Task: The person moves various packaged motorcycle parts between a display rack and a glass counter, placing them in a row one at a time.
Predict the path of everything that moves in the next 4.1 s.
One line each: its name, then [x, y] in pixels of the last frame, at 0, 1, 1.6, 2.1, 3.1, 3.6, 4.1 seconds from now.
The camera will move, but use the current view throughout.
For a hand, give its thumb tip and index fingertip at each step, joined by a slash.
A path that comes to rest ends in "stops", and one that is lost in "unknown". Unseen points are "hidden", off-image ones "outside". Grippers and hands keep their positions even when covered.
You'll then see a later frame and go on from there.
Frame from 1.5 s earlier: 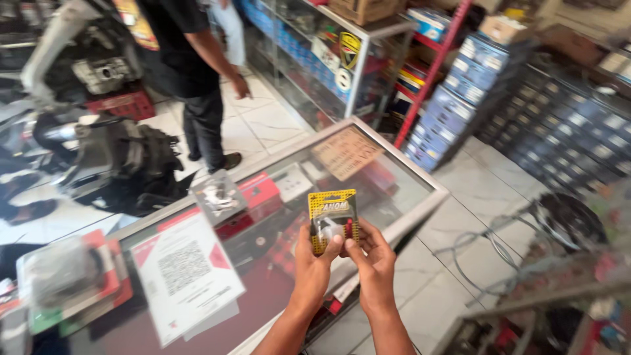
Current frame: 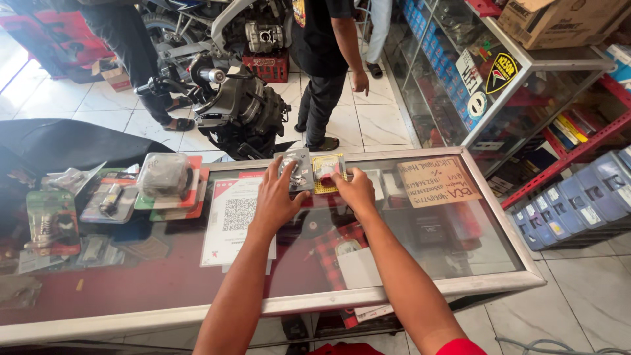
left hand: [308, 195]/[294, 160] [311, 195]/[298, 164] [313, 192]/[300, 167] [335, 228]/[330, 204] outside/[468, 341] outside outside
right hand: [332, 174]/[348, 172] [333, 176]/[343, 164] [341, 182]/[353, 167] [344, 225]/[347, 204] outside outside outside

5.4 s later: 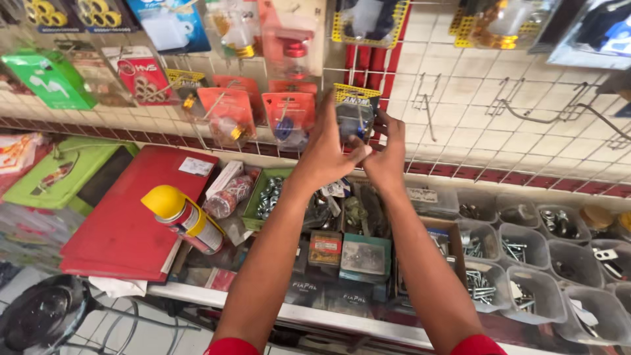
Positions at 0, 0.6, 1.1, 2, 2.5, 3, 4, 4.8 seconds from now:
yellow blister pack with blue part: [355, 115] [359, 120] [364, 138] [345, 195] [279, 255] [250, 318] outside hidden
left hand: [367, 149]/[330, 87] [370, 140]/[345, 88] [368, 123]/[356, 94] [361, 240]/[336, 157] [293, 289]/[263, 221] outside/[223, 299] outside outside
right hand: [352, 139]/[379, 109] [351, 140]/[378, 121] [362, 156]/[388, 136] [354, 211]/[379, 187] [291, 265]/[300, 230] [267, 321]/[263, 278] outside unknown

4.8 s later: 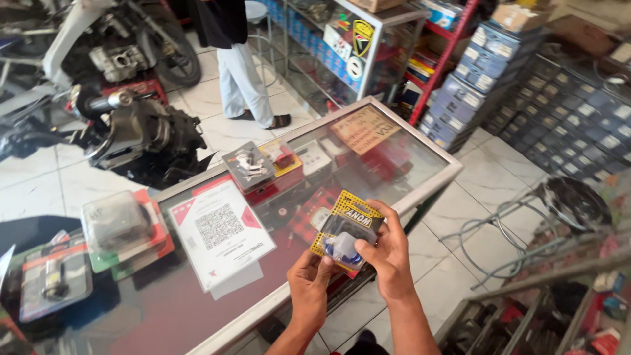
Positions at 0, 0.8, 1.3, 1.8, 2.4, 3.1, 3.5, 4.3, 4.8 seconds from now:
yellow blister pack with blue part: [348, 234] [421, 144] [431, 127] [409, 117] [388, 112] [392, 110] [385, 119] [375, 130] [368, 127]
left hand: [329, 257]/[334, 250] [364, 209]/[361, 201] [362, 194]/[356, 185] [344, 189]/[342, 180] [332, 189]/[328, 184] [333, 190]/[327, 190] [333, 188]/[328, 191] [312, 186]/[329, 172] [319, 184]/[324, 177]
right hand: [359, 245]/[368, 200] [389, 176]/[374, 150] [381, 161]/[369, 139] [367, 155]/[355, 130] [356, 155]/[346, 128] [357, 163]/[345, 133] [353, 142]/[346, 142] [338, 156]/[343, 162] [344, 168]/[339, 146]

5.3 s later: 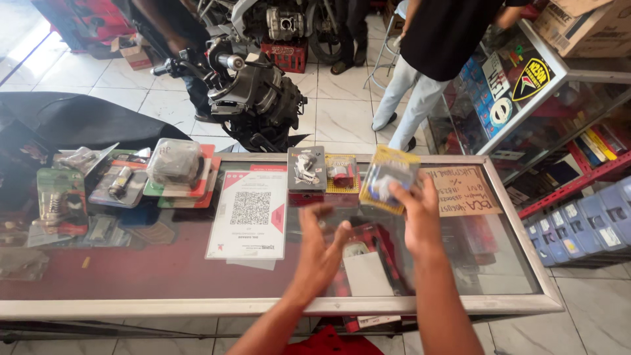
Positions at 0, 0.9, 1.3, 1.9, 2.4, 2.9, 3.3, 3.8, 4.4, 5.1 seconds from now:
yellow blister pack with blue part: [389, 179] [339, 162] [338, 161] [349, 172] stops
left hand: [347, 225]/[331, 209] [326, 187]/[319, 160] [327, 186]/[319, 160] [351, 205]/[346, 181] [381, 246]/[384, 224] [389, 281]/[402, 258] [427, 337]/[452, 317] outside outside unknown
right hand: [392, 186]/[403, 171] [344, 156]/[347, 160] [342, 155]/[346, 157] [362, 200]/[374, 181] [391, 256]/[397, 229] [403, 287]/[423, 265] [439, 343]/[470, 334] outside outside unknown

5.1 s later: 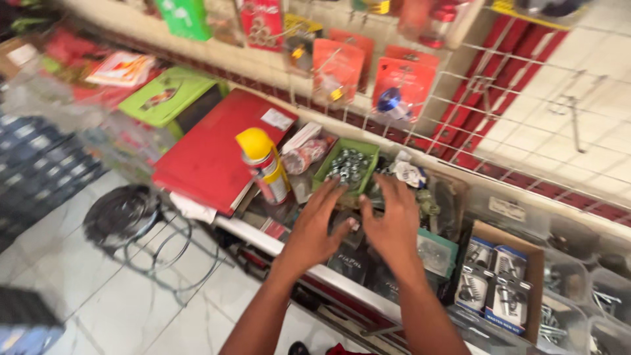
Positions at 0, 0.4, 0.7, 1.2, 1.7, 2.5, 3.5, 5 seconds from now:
orange blister pack with blue part: [399, 92] [399, 92] [399, 92] [398, 98] [392, 114] [299, 205] outside hidden
left hand: [351, 223]/[345, 185] [410, 90]/[391, 54] [403, 76]/[411, 65] [401, 72]/[375, 47] [406, 78]/[390, 66] [303, 222]/[292, 209] outside outside
right hand: [364, 199]/[377, 175] [419, 120]/[450, 94] [412, 121]/[425, 98] [420, 114]/[411, 114] [416, 137]/[406, 136] [315, 229]/[315, 206] outside outside

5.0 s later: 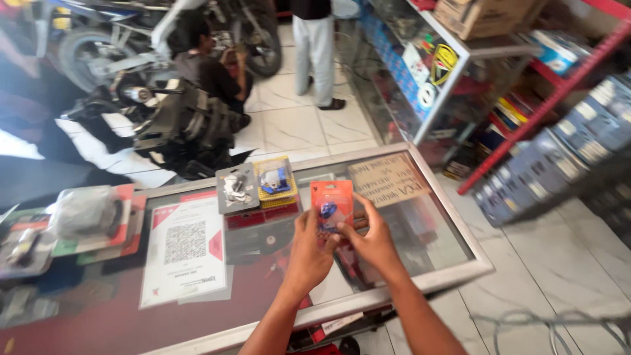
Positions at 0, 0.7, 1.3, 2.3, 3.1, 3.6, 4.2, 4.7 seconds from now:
orange blister pack with blue part: [331, 209] [324, 191] [316, 187] [315, 189] [334, 185] stops
left hand: [337, 240]/[313, 205] [332, 229]/[311, 200] [318, 229]/[307, 206] [323, 228]/[309, 211] [357, 244]/[349, 221] [417, 277]/[420, 245] outside/[523, 334] outside
right hand: [339, 226]/[352, 196] [325, 214]/[328, 176] [319, 210]/[318, 168] [324, 208]/[322, 167] [366, 229]/[367, 205] [430, 279]/[435, 259] outside/[546, 354] outside

